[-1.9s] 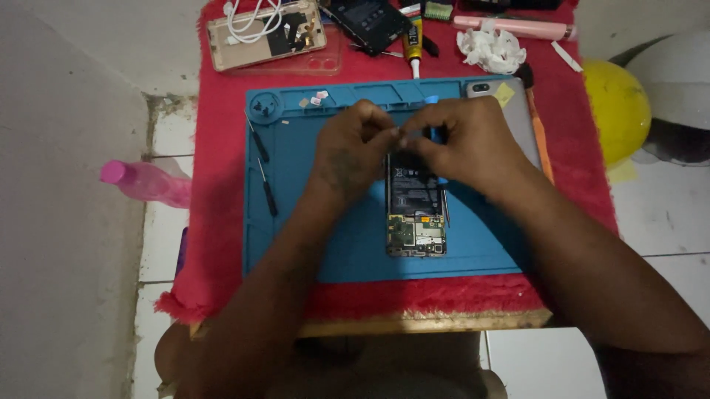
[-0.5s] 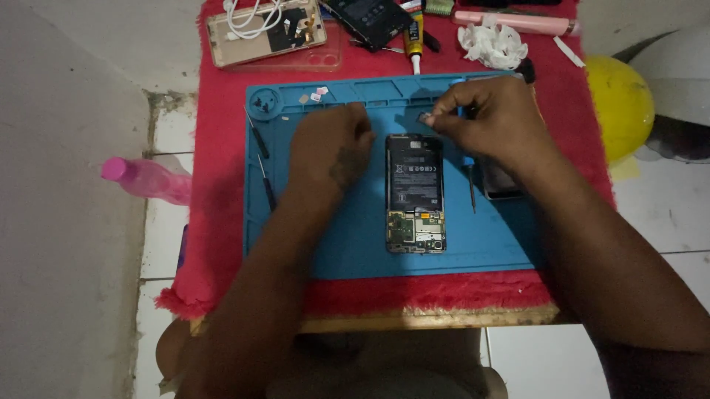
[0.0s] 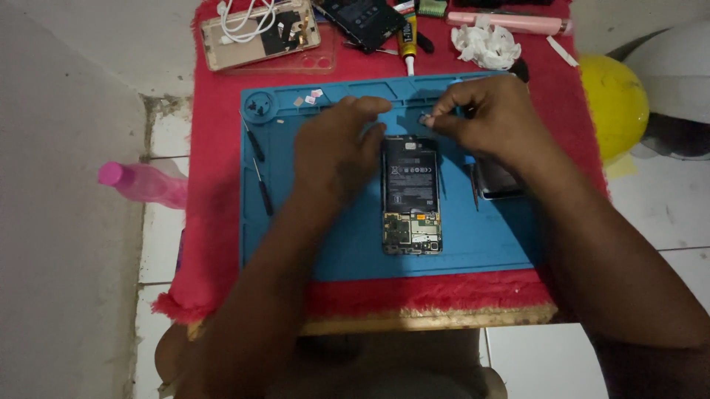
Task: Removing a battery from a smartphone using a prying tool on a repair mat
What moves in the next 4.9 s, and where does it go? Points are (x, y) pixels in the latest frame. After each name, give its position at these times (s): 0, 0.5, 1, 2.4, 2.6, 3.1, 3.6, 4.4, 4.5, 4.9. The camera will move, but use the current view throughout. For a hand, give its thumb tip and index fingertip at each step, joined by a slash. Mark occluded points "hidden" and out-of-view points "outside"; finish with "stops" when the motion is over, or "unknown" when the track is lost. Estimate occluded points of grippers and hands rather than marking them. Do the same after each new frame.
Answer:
light blue precision screwdriver: (468, 149) (475, 152) (478, 157) (484, 86) (485, 84) (485, 84) (474, 91) (465, 107) (465, 106) (458, 107)
left hand: (380, 125)/(386, 102) (409, 140)/(411, 104) (430, 143)/(429, 126) (428, 144)/(429, 139) (425, 141)/(427, 140) (424, 143)/(426, 138) (429, 144)/(431, 141) (429, 148)/(427, 143) (432, 147)/(426, 149) (431, 144)/(428, 149)
right hand: (425, 123)/(429, 126) (433, 121)/(432, 128) (435, 127)/(435, 134) (488, 62)/(510, 0) (493, 61)/outside (490, 62)/(507, 4) (464, 86)/(486, 8) (452, 112)/(452, 45) (456, 114)/(460, 33) (451, 114)/(462, 24)

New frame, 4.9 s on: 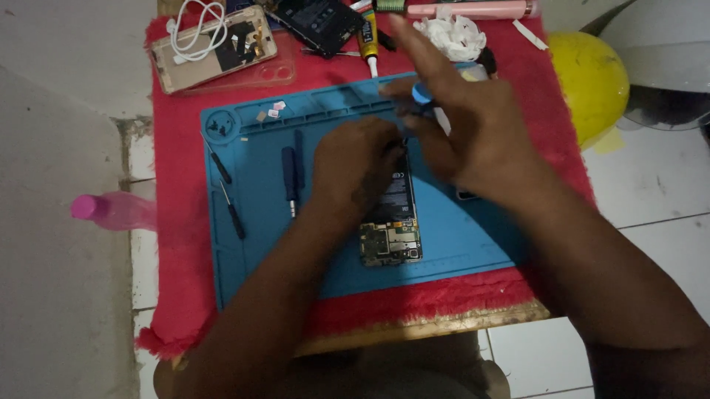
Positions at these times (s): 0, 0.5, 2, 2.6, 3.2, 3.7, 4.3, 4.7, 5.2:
light blue precision screwdriver: (417, 109) (418, 105) (416, 99) (416, 103) (424, 105) (417, 106) (425, 101) stops
right hand: (413, 115)/(406, 23) (410, 113)/(403, 43) (409, 108)/(410, 36) (408, 120)/(391, 57) (414, 103)/(397, 57) (402, 120)/(391, 71) (415, 101)/(406, 38) (424, 92)/(430, 6) (415, 101)/(404, 37)

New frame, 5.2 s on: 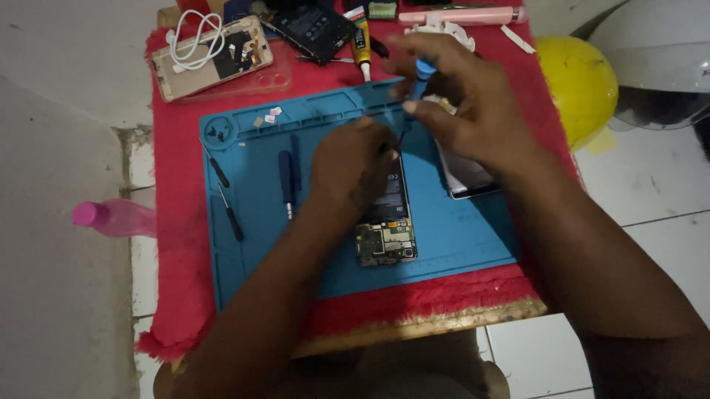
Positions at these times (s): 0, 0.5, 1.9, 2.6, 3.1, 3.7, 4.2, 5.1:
light blue precision screwdriver: (414, 100) (416, 101) (422, 101) (418, 101) (426, 98) (439, 87) stops
right hand: (406, 104)/(393, 43) (410, 102)/(411, 17) (422, 97)/(407, 33) (417, 98)/(419, 12) (421, 88)/(414, 28) (443, 62)/(445, 2) (443, 64)/(448, 8) (442, 59)/(448, 6)

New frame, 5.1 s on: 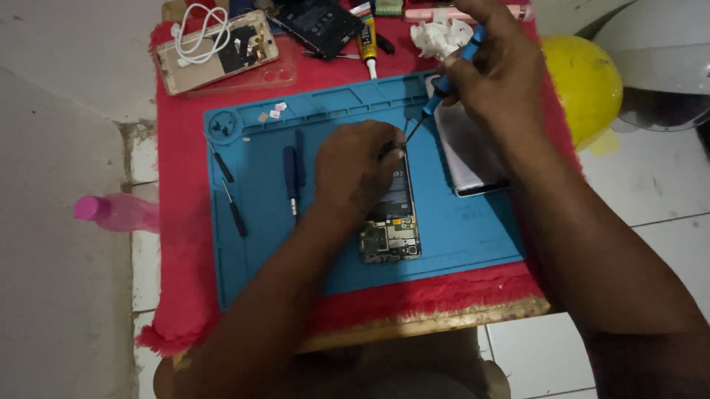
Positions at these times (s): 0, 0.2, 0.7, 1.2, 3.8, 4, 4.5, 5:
light blue precision screwdriver: (445, 84) (444, 84) (444, 85) (453, 81) (457, 76) (459, 68) (464, 68) (461, 74)
left hand: (399, 152)/(397, 143) (400, 153)/(399, 143) (398, 154)/(398, 142) (399, 154)/(398, 148) outside/(293, 351) (360, 203)/(355, 146) (408, 160)/(405, 127) (406, 157)/(411, 145)
right hand: (449, 56)/(457, 3) (449, 58)/(457, 6) (449, 56)/(460, 9) (456, 47)/(468, 4) (465, 45)/outside (471, 34)/outside (469, 36)/outside (467, 37)/outside

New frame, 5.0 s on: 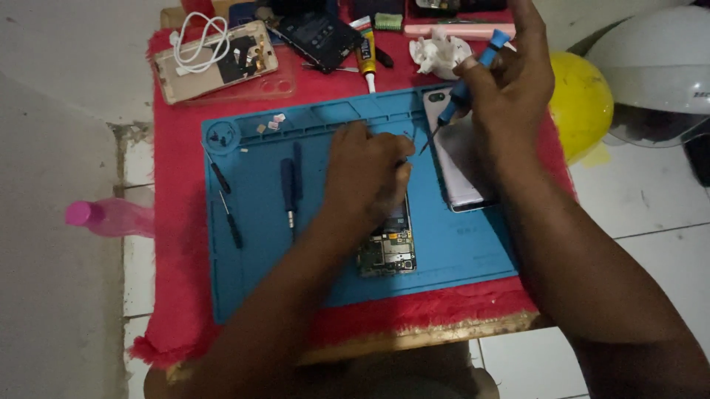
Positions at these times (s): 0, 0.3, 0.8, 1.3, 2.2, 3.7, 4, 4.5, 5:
left hand: (405, 169)/(410, 158) (407, 171)/(415, 148) (400, 162)/(403, 162) (392, 158)/(402, 152) (392, 164)/(398, 166) (389, 155)/(404, 139) (391, 171)/(408, 150) (382, 167)/(396, 151) (387, 158)/(393, 158)
right hand: (468, 57)/outside (462, 66)/outside (462, 63)/(496, 2) (461, 62)/(495, 1) (460, 64)/outside (455, 66)/(490, 6) stops

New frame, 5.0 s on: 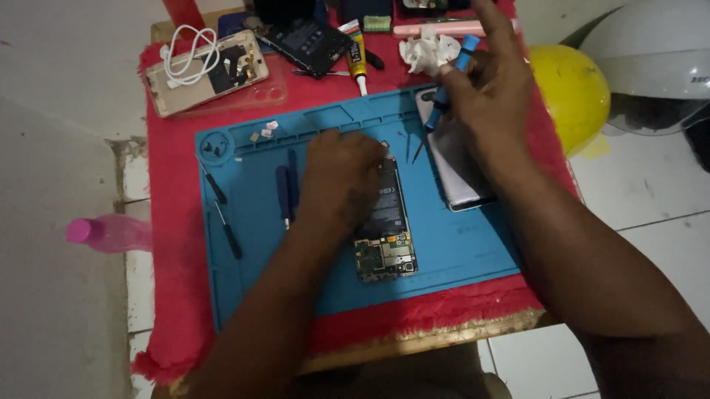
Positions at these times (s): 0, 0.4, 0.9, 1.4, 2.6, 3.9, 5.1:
light blue precision screwdriver: (443, 96) (440, 98) (436, 99) (422, 116) (409, 143) (409, 156) (402, 178)
left hand: (381, 161)/(387, 161) (386, 165)/(394, 151) (399, 184)/(383, 143) (402, 201)/(377, 151) (388, 186)/(379, 143) (377, 162)/(385, 152) (363, 162)/(378, 133)
right hand: (441, 64)/(473, 2) (436, 67)/(471, 6) (435, 69)/(466, 11) (413, 98)/(415, 39) (395, 118)/(392, 63) (392, 132)/(377, 89) (387, 142)/(367, 118)

